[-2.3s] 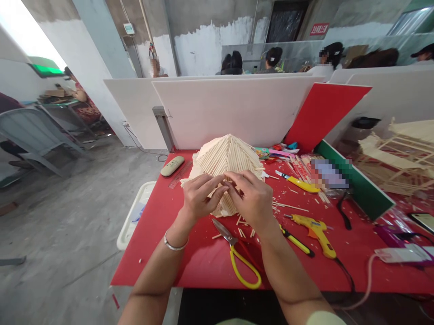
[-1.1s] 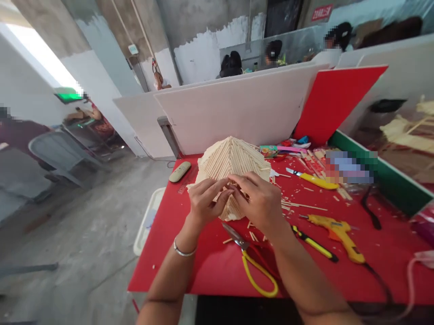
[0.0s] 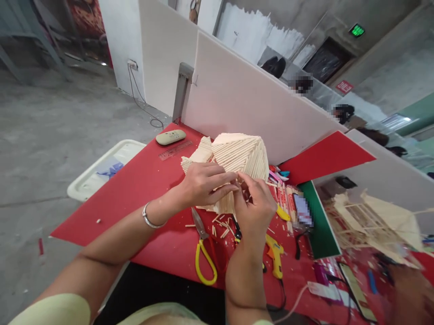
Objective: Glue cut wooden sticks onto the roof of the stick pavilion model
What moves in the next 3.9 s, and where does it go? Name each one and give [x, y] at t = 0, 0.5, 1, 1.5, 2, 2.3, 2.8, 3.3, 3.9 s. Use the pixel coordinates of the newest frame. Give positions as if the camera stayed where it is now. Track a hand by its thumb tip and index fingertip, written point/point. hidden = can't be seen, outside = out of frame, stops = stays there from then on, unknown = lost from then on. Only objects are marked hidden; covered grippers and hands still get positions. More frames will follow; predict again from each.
wooden stick pavilion model: [232, 162] [241, 164] [246, 164] stops

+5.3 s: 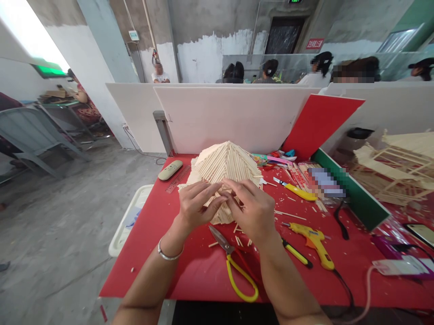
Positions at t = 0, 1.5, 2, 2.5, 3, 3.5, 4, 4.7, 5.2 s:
wooden stick pavilion model: [224, 172] [218, 185] [223, 184] [222, 182] [222, 180] [221, 181] [221, 176] stops
right hand: [227, 193]/[223, 181] [230, 231]/[230, 224] [241, 227]/[240, 219] [260, 215]/[253, 201] [259, 212]/[253, 195] [280, 232]/[274, 220] [281, 244]/[277, 238] [281, 260]/[281, 242] [281, 261]/[279, 246]

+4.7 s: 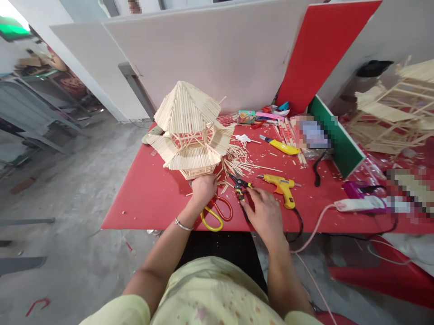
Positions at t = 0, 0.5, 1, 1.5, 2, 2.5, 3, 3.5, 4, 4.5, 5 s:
scissors with yellow and red handles: [213, 207] [213, 207] [213, 207] [204, 199] [193, 205] [189, 209] [189, 209] [189, 209] [188, 214] [194, 211] [197, 226]
short wooden stick: hidden hidden [191, 195] [180, 192] [191, 193] [192, 191] [196, 191] [201, 190] [200, 191] [193, 191] [170, 186]
left hand: [215, 180]/[215, 180] [200, 181]/[203, 181] [191, 194]/[191, 194] [179, 193]/[184, 191] [193, 194]/[195, 193] [195, 193]/[195, 192] [199, 191]/[198, 192] [203, 190]/[206, 190] [201, 191]/[202, 189] [192, 189]/[191, 191] [168, 189]/[170, 185]
right hand: [245, 201]/[248, 188] [245, 202]/[246, 191] [225, 208]/[225, 197] [217, 217]/[205, 205] [196, 223]/[192, 217] [203, 205]/[202, 204] [226, 194]/[226, 193] [225, 193]/[224, 191] [197, 224]/[198, 212] [215, 227]/[209, 204] [213, 225]/[211, 203]

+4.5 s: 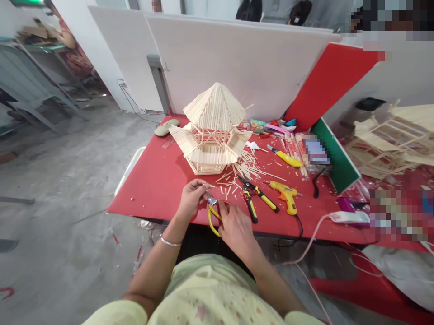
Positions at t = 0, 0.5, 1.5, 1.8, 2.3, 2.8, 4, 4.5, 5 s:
scissors with yellow and red handles: [213, 204] [226, 213] [224, 207] [221, 208] [215, 211] stops
black and yellow wire cutters: [251, 190] [251, 190] [251, 190] [251, 190] [249, 191] [253, 194] [263, 198] [240, 199] [241, 200]
short wooden stick: [210, 186] [195, 177] [205, 194] [183, 180] [210, 188] [213, 187] [231, 183] [225, 184] [231, 188]
left hand: [209, 184]/[207, 186] [195, 180]/[194, 176] [212, 194]/[212, 196] [186, 182]/[188, 182] [213, 189]/[214, 189] [216, 189]/[216, 189] [233, 185]/[231, 185] [229, 186]/[228, 190] [231, 188]/[235, 194]
right hand: [225, 223]/[221, 201] [227, 219]/[228, 199] [219, 211]/[222, 192] [217, 214]/[221, 197] [248, 207]/[252, 190] [265, 204]/[272, 189] [285, 219]/[255, 205] [239, 220]/[245, 188] [242, 216]/[242, 192]

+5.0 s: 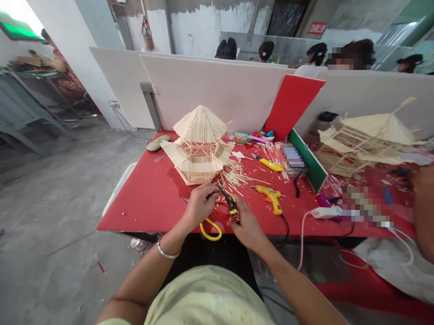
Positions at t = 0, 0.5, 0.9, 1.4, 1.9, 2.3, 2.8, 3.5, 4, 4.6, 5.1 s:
black and yellow wire cutters: [231, 204] [238, 211] [237, 215] [235, 213] [233, 214] [231, 214] [238, 215] [234, 214] [245, 207] stops
short wooden stick: [218, 191] [226, 197] [226, 202] [221, 201] [219, 200] [217, 206] [220, 198] [220, 199] [219, 197] [214, 197] [203, 196]
left hand: [218, 192]/[223, 197] [227, 198]/[229, 205] [228, 202]/[223, 211] [226, 203]/[219, 214] [224, 206]/[222, 212] [220, 210]/[221, 214] [222, 202]/[219, 207] [225, 205]/[223, 210] [221, 200]/[220, 202] [215, 197]/[215, 198] [204, 197]/[205, 196]
right hand: [232, 219]/[230, 197] [238, 225]/[234, 204] [240, 228]/[234, 205] [238, 228]/[235, 203] [236, 228]/[231, 206] [237, 227]/[228, 207] [239, 226]/[234, 206] [240, 229]/[233, 211] [249, 220]/[252, 202] [241, 214]/[252, 200] [215, 228]/[209, 207]

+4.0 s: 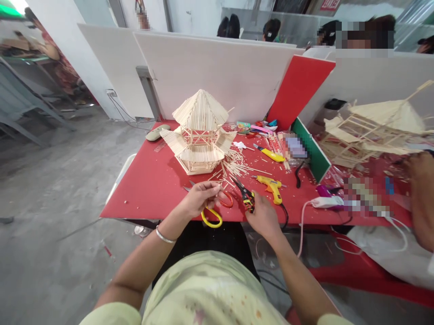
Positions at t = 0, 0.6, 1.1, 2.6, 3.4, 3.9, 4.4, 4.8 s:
scissors with yellow and red handles: [207, 204] [207, 204] [205, 202] hidden [202, 171] stops
short wooden stick: [220, 186] [215, 186] [204, 184] [173, 144] [180, 140] [181, 142] stops
left hand: [222, 188]/[221, 191] [216, 186]/[216, 187] [205, 185]/[206, 185] [170, 147]/[175, 150] [180, 141]/[182, 145] [182, 142]/[184, 148] [182, 144]/[183, 150] [184, 146]/[184, 152]
right hand: [249, 209]/[253, 192] [241, 203]/[253, 190] [216, 216]/[210, 196] unknown

